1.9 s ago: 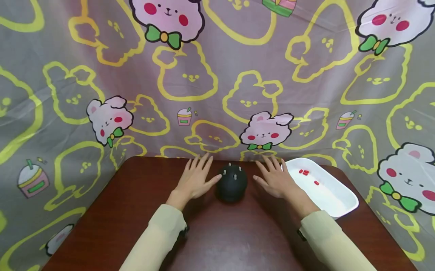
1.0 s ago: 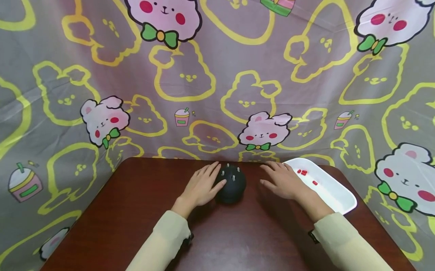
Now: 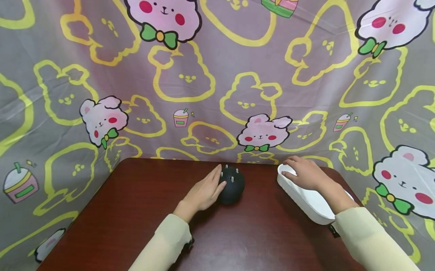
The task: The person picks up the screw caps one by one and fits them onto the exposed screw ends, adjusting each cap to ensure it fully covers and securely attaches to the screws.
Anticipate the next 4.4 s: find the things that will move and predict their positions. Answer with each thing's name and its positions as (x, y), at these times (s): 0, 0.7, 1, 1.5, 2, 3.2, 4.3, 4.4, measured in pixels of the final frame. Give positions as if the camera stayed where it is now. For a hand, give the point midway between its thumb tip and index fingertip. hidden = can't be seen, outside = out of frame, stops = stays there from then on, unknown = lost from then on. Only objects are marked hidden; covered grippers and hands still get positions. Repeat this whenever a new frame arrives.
right hand: (283, 169) (299, 170) (304, 175) (308, 178) (310, 184) (311, 188) (307, 184) (306, 183)

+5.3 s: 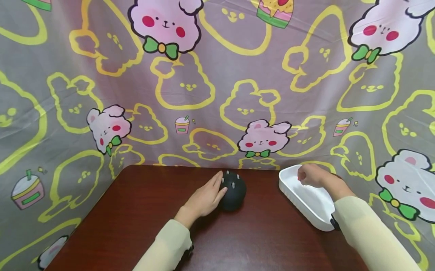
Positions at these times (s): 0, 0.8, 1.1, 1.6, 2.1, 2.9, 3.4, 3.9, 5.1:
small red screw cap: hidden hidden hidden hidden hidden (267, 175) (262, 175) (255, 174) (243, 175)
right hand: (302, 183) (297, 179) (293, 178) (287, 178) (279, 177) (268, 177) (261, 177) (254, 176) (242, 177)

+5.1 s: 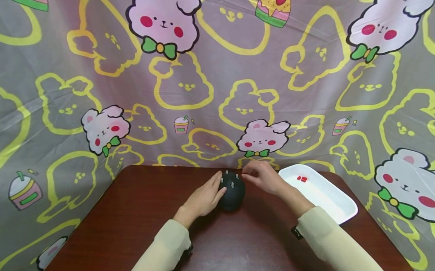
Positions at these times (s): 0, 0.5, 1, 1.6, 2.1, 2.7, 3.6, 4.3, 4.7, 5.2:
small red screw cap: (242, 175) (237, 175) (232, 174) (225, 175) (222, 176) (221, 179) stops
right hand: (242, 176) (236, 177) (231, 176) (225, 177) (221, 177) (220, 180) (220, 180) (232, 176) (238, 174) (245, 174)

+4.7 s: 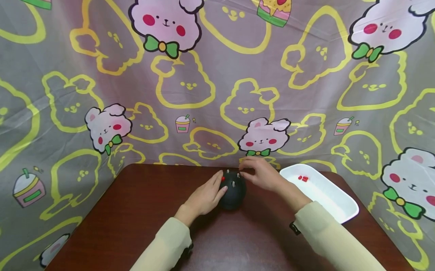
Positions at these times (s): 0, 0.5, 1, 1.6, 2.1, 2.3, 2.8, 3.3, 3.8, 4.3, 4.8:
right hand: (239, 173) (246, 173) (254, 173) (266, 171) (273, 171) (275, 171) (279, 172) (284, 172) (290, 173) (297, 175) (298, 175)

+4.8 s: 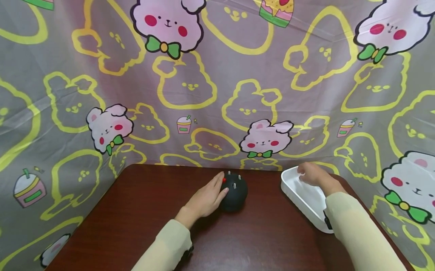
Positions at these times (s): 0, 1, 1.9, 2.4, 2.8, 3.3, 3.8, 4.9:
right hand: (300, 177) (303, 176) (303, 182) (304, 183) (305, 185) (305, 183) (305, 184) (303, 189)

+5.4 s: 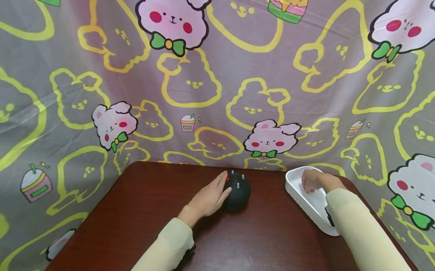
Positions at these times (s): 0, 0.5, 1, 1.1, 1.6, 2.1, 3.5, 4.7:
small red screw cap: hidden hidden hidden hidden (303, 178) (303, 176) (296, 173) (277, 173)
right hand: (308, 192) (308, 190) (305, 186) (305, 185) (304, 181) (305, 179) (295, 175) (278, 175)

